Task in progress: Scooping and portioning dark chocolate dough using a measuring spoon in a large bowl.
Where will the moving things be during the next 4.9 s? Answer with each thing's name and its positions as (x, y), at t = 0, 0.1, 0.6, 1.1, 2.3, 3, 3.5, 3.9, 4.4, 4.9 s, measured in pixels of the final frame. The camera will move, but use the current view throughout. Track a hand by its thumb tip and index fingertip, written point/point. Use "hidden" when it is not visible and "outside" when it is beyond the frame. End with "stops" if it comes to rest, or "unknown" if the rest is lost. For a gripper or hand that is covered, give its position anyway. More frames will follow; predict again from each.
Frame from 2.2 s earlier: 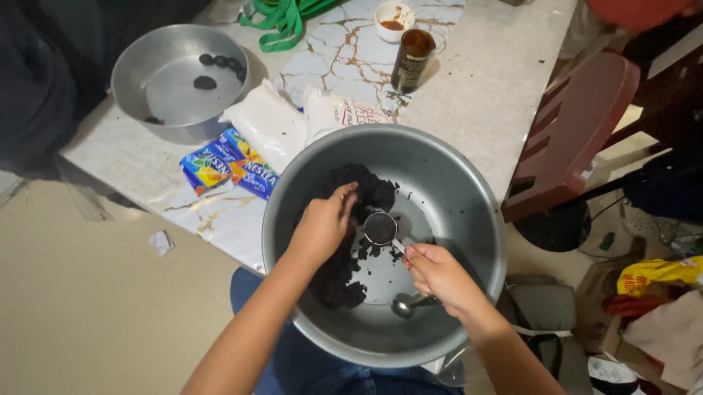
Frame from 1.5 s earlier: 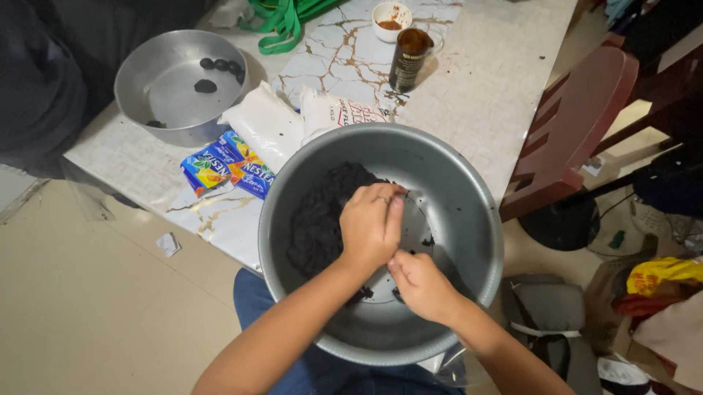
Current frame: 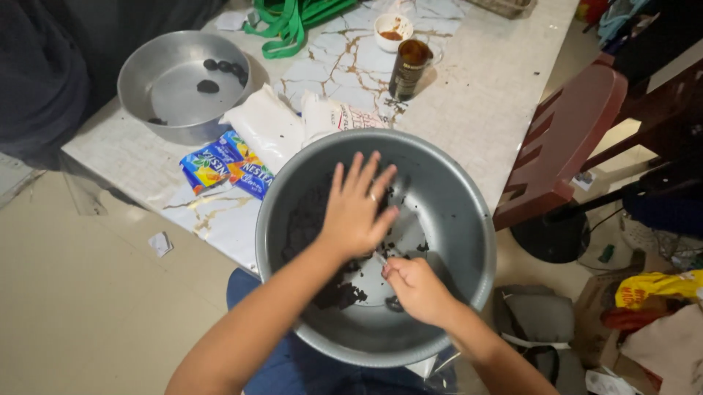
metal measuring spoon set: (380, 259) (376, 253) (389, 251) (384, 253) (387, 257) (363, 264) (389, 287) (385, 256) (386, 263) (390, 283)
dark chocolate dough portion: hidden (364, 242) hidden hidden hidden (352, 252) (363, 245) (372, 240) hidden hidden
left hand: (395, 215)/(392, 172) (373, 189)/(366, 152) (395, 193)/(391, 167) (416, 196)/(403, 157) (403, 195)/(396, 171) (337, 150)/(360, 143) (419, 227)/(413, 183) (395, 235)/(386, 161) (402, 206)/(398, 176) (415, 231)/(418, 182)
right hand: (389, 271)/(386, 279) (391, 273)/(390, 281) (391, 257)/(390, 268) (388, 270)/(385, 278) (385, 266)/(385, 277) (376, 287)/(377, 295) (391, 270)/(387, 278) (393, 276)/(397, 293) (384, 270)/(384, 281) (385, 276)/(386, 286)

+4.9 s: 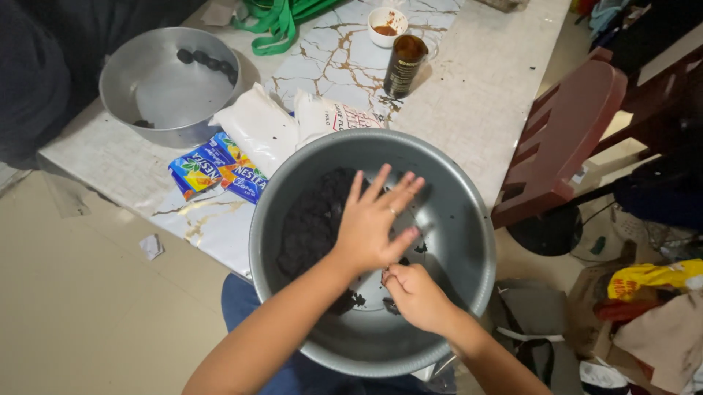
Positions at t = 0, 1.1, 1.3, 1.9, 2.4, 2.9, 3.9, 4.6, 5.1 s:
metal measuring spoon set: (391, 285) (402, 239) (401, 240) (404, 238) (402, 236) (401, 238) (403, 241) (397, 258) (405, 241)
dark chocolate dough portion: hidden (392, 216) (391, 216) (363, 209) (353, 239) (362, 243) (152, 115) (152, 106) (152, 106)
left hand: (416, 233)/(419, 182) (404, 231)/(411, 242) (402, 228)/(404, 241) (356, 214)/(340, 210) (338, 243)/(341, 220) (348, 239)/(345, 236) (164, 132)/(166, 137) (150, 65)/(146, 71) (286, 182)/(279, 186)
right hand: (385, 278)/(387, 288) (412, 259)/(416, 276) (409, 261)/(414, 278) (408, 259)/(407, 274) (408, 264)/(405, 276) (407, 263)/(403, 275) (410, 262)/(406, 278) (406, 281)/(400, 289) (412, 263)/(403, 275)

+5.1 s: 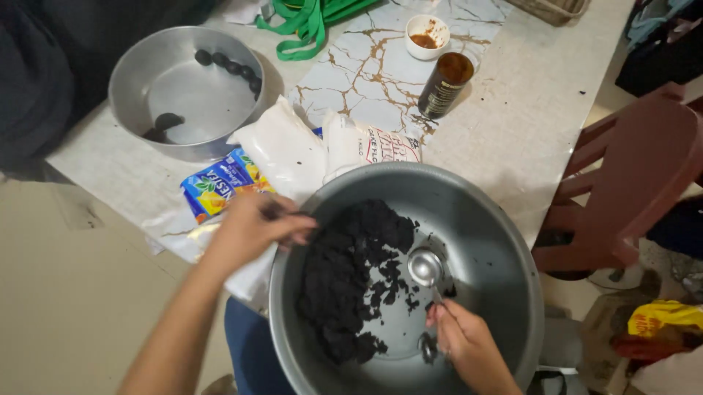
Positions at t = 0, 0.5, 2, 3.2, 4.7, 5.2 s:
metal measuring spoon set: (432, 284) (402, 293) (372, 280) (378, 293) (327, 301) (391, 275)
left hand: (309, 223)/(302, 225) (389, 313)/(357, 212) (314, 223)/(323, 210) (279, 216)/(306, 213) (269, 200)/(307, 188) (338, 220)/(360, 233)
right hand: (439, 311)/(429, 323) (426, 318)/(422, 313) (376, 290)/(380, 295) (387, 298)/(396, 303) (340, 339)/(342, 319) (411, 277)/(412, 297)

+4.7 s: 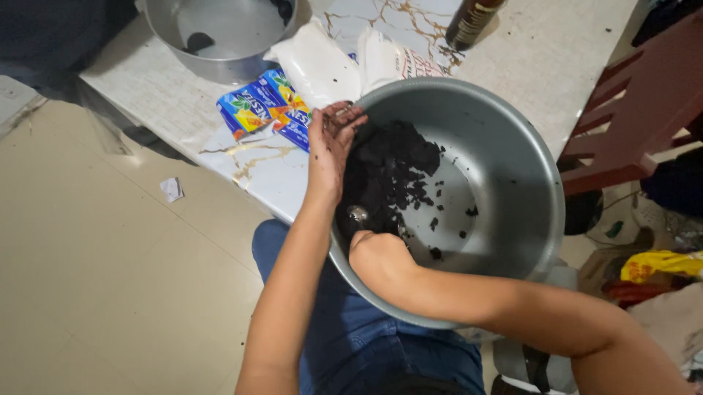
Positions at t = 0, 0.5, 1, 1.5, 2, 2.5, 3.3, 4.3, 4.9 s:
metal measuring spoon set: (358, 219) (420, 196) (419, 183) (403, 210) (448, 183) (492, 157) (490, 135) (542, 138) (557, 131)
dark chocolate dough portion: hidden (399, 189) (407, 184) (416, 179) (426, 173) (482, 124) (479, 99) (564, 71) (592, 85)
left hand: (314, 112)/(347, 106) (378, 135)/(394, 154) (351, 87)/(377, 91) (355, 94)/(378, 92) (367, 98)/(390, 112) (359, 95)/(385, 107) (449, 239)/(464, 182) (454, 248)/(448, 230) (431, 242)/(454, 198)
right hand: (370, 253)/(372, 236) (439, 198)/(438, 217) (432, 189)/(435, 188) (407, 202)/(416, 208) (468, 185)/(469, 203) (511, 152)/(511, 170) (505, 137)/(491, 157) (558, 117)/(547, 130) (566, 124)/(547, 135)

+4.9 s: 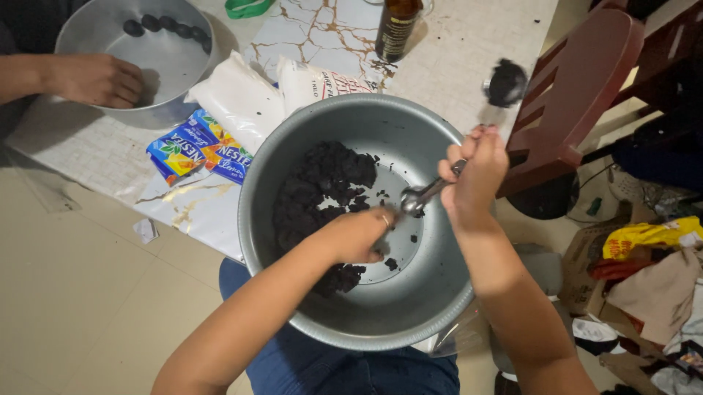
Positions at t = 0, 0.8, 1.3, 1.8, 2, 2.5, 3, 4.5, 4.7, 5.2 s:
metal measuring spoon set: (481, 132) (410, 252) (354, 176) (359, 211) (416, 219) (367, 217) (380, 191) (365, 208) (368, 216) (417, 217)
dark chocolate dough portion: (505, 83) (387, 136) (325, 163) hidden hidden hidden (364, 175) (353, 195) hidden hidden
left hand: (379, 255)/(397, 207) (313, 135)/(307, 128) (297, 137)/(332, 139) (353, 158)/(347, 174) (378, 197)/(364, 203) (357, 166)/(342, 186) (342, 142)/(333, 175) (338, 142)/(342, 132) (361, 151)/(371, 170) (390, 195)/(373, 202)
right hand: (489, 124)/(472, 137) (355, 211)/(358, 223) (375, 180)/(382, 192) (353, 221)/(362, 229) (365, 231)/(368, 239) (375, 231)/(387, 242) (392, 206)/(396, 223) (377, 219)/(387, 233) (374, 224)/(386, 238) (376, 234)/(383, 245)

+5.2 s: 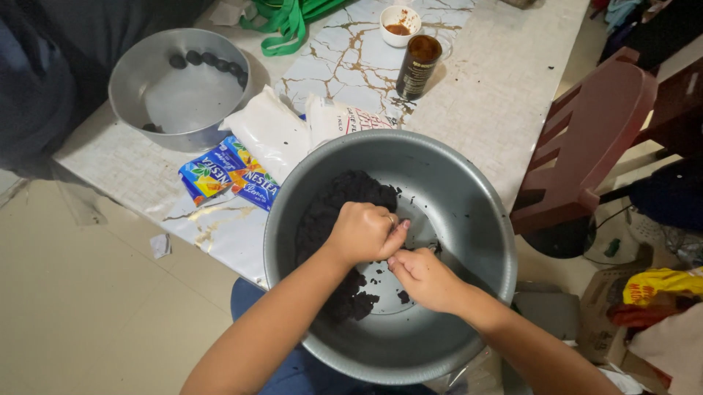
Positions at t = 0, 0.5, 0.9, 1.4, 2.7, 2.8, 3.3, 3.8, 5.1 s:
metal measuring spoon set: (431, 248) (382, 250) (374, 242) (385, 239) (386, 237) (384, 234) (385, 225) (389, 244) (356, 256)
dark chocolate dough portion: hidden hidden (362, 234) hidden (372, 228) (370, 225) (372, 207) hidden (341, 244)
left hand: (406, 227)/(389, 232) (388, 194)/(378, 204) (371, 181)/(371, 200) (373, 180)/(372, 159) (343, 157)/(343, 150) (336, 155)/(343, 152) (340, 164)/(361, 164) (395, 196)/(382, 163) (321, 150)/(329, 143)
right hand: (390, 263)/(397, 275) (387, 263)/(398, 274) (389, 260)/(403, 273) (387, 250)/(394, 263) (402, 254)/(414, 268) (400, 253)/(410, 269) (398, 239)/(397, 259) (387, 255)/(393, 263) (373, 281)/(383, 291)

